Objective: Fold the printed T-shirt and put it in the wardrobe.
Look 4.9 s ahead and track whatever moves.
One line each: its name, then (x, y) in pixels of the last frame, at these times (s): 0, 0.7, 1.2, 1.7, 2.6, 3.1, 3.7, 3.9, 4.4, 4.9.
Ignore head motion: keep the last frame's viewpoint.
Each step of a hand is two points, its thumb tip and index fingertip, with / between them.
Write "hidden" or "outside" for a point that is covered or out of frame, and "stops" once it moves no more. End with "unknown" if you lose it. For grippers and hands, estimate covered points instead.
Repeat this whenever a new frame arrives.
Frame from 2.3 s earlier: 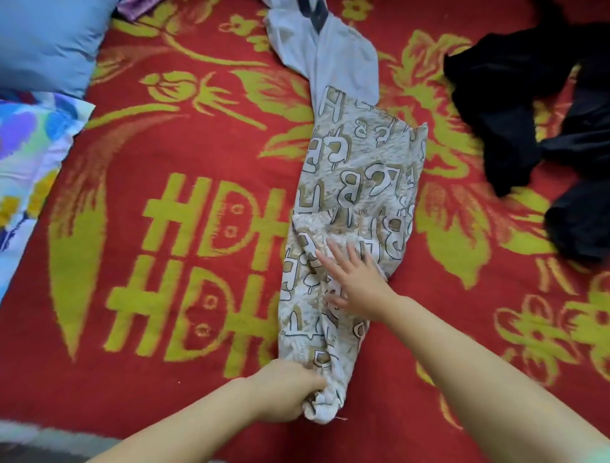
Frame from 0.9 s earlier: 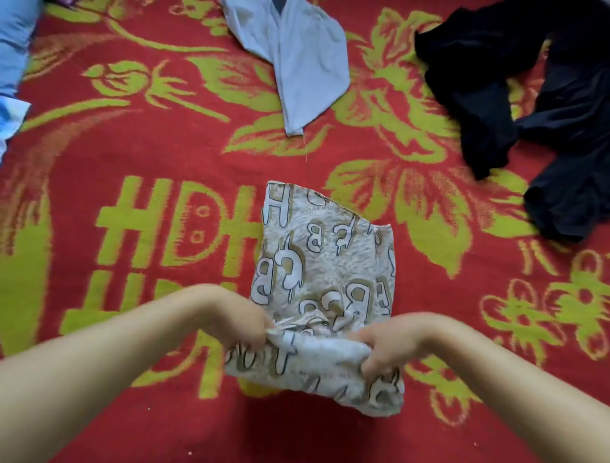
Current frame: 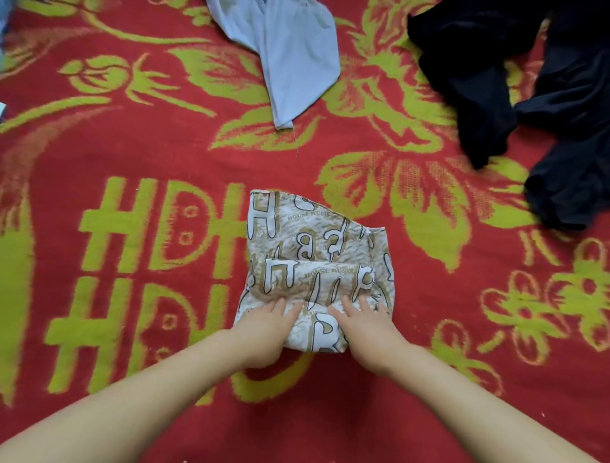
beige letter-printed T-shirt: (317, 274) (320, 248) (319, 250) (316, 218) hidden hidden hidden outside outside outside
left hand: (270, 334)/(300, 299) (306, 245)/(300, 217) (290, 310)/(311, 260) (263, 241)/(300, 200) unknown
right hand: (357, 334)/(331, 304) (340, 243)/(347, 217) (336, 309)/(329, 257) (363, 240)/(328, 201) unknown

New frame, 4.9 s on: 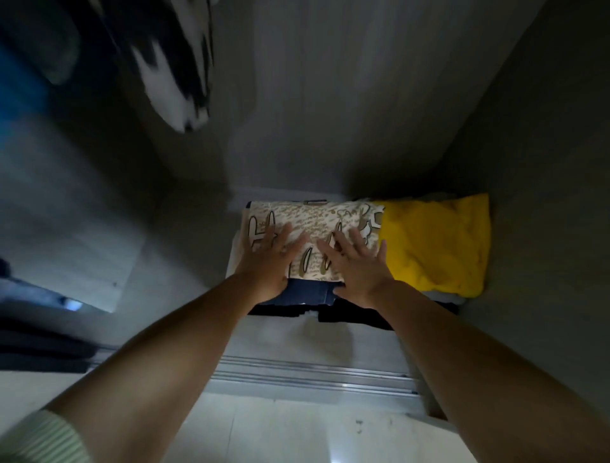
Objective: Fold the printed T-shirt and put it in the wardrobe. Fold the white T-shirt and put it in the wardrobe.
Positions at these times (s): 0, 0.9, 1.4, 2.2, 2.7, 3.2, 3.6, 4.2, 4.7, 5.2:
beige letter-printed T-shirt: (313, 240) (292, 222) (292, 222) hidden hidden hidden hidden hidden hidden hidden

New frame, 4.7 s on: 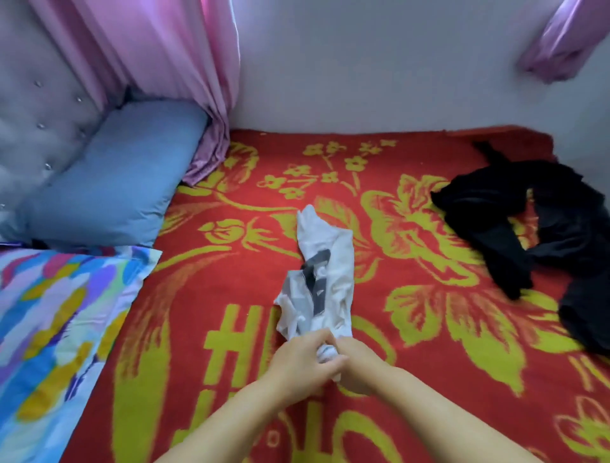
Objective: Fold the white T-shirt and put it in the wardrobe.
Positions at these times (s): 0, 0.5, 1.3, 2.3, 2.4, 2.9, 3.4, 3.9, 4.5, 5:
white T-shirt with dark lettering: (319, 286) (348, 274) (315, 332) (411, 230) (389, 212) (377, 187) (301, 267) (364, 203) (474, 258) (393, 270)
left hand: (344, 357)/(333, 356) (349, 320)/(346, 300) (373, 204)/(417, 223) (508, 84)/(513, 63) (396, 140)/(398, 159) outside/(188, 56) unknown
right hand: (328, 361)/(327, 369) (367, 53)/(340, 49) (447, 201)/(395, 211) unknown

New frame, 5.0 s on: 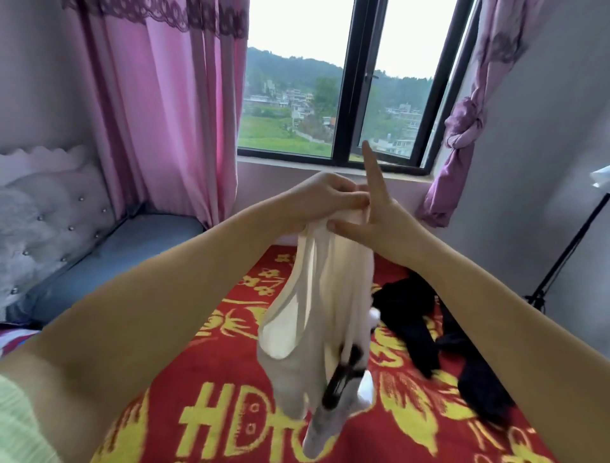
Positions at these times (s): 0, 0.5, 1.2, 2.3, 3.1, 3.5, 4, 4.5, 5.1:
white T-shirt with dark lettering: (321, 325) (330, 332) (319, 316) (307, 304) (292, 274) (282, 290) (301, 267) (299, 433) (296, 437)
left hand: (372, 200)/(363, 213) (286, 300)/(285, 289) (249, 207)/(254, 216) (300, 186)/(302, 192) (271, 148)/(275, 154) (233, 195)/(232, 201) (262, 239)/(266, 239) outside outside
right hand: (327, 224)/(354, 146) (406, 177)/(396, 190) (402, 210)/(404, 232) (340, 238)/(330, 236) (367, 244)/(364, 255) (386, 270)/(382, 276) (399, 272)/(393, 269) outside outside

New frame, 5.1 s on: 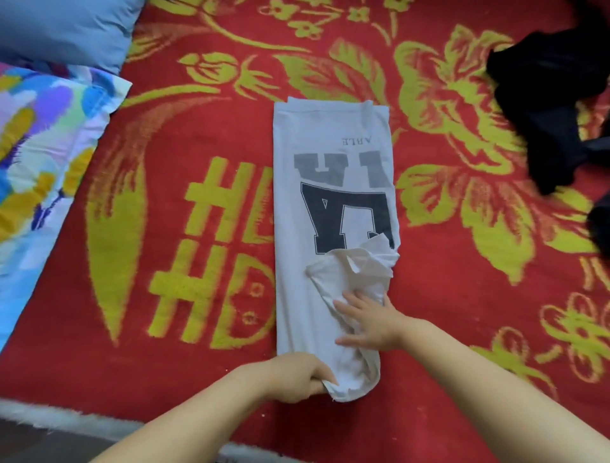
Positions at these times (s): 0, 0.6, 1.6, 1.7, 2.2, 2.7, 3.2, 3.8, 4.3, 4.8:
white T-shirt with dark lettering: (334, 243) (333, 221) (330, 239) (330, 238) (329, 239) (325, 253) (326, 255) (323, 243) (242, 258) hidden
left hand: (330, 384)/(337, 388) (322, 259)/(319, 224) (292, 232)/(299, 210) (321, 264)/(318, 234) (279, 290)/(316, 269) (273, 218)/(275, 219) (270, 238)/(261, 219) (278, 265)/(308, 240) (175, 288)/(212, 231) unknown
right hand: (336, 340)/(334, 300) (332, 316)/(331, 272) (372, 241)/(375, 219) (345, 268)/(348, 239) (367, 297)/(341, 278) (370, 213)/(364, 203) (386, 240)/(389, 219) (352, 264)/(333, 237) (309, 250)/(261, 223) outside

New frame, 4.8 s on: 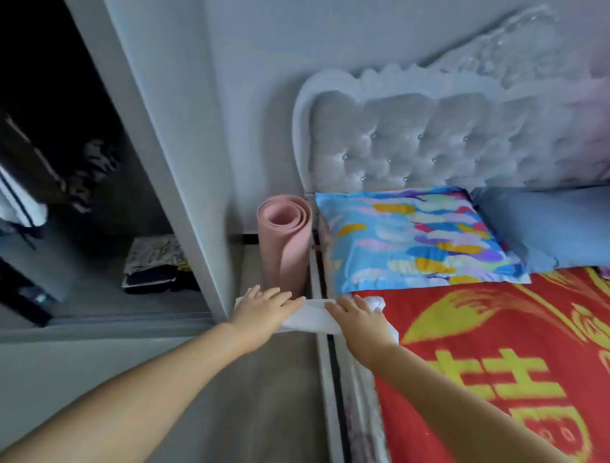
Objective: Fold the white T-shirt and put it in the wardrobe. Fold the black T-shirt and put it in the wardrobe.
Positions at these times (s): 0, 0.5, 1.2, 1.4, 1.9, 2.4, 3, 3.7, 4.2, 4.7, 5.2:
white T-shirt with dark lettering: (313, 316) (51, 317) (122, 239) (134, 233) (158, 249) (154, 249) (125, 221) (125, 221) hidden hidden hidden
left hand: (268, 311)/(303, 289) (17, 322)/(60, 289) (98, 249)/(123, 235) (116, 236)/(135, 225) (145, 266)/(153, 247) (148, 269)/(153, 246) (135, 189)/(143, 181) (165, 228)/(172, 225) (333, 423)/(345, 405) outside outside
right hand: (358, 331)/(330, 299) (119, 308)/(93, 289) (150, 245)/(140, 234) (158, 239)/(150, 227) (176, 263)/(165, 245) (165, 261)/(164, 244) (151, 192)/(161, 190) (175, 231)/(187, 236) outside outside unknown

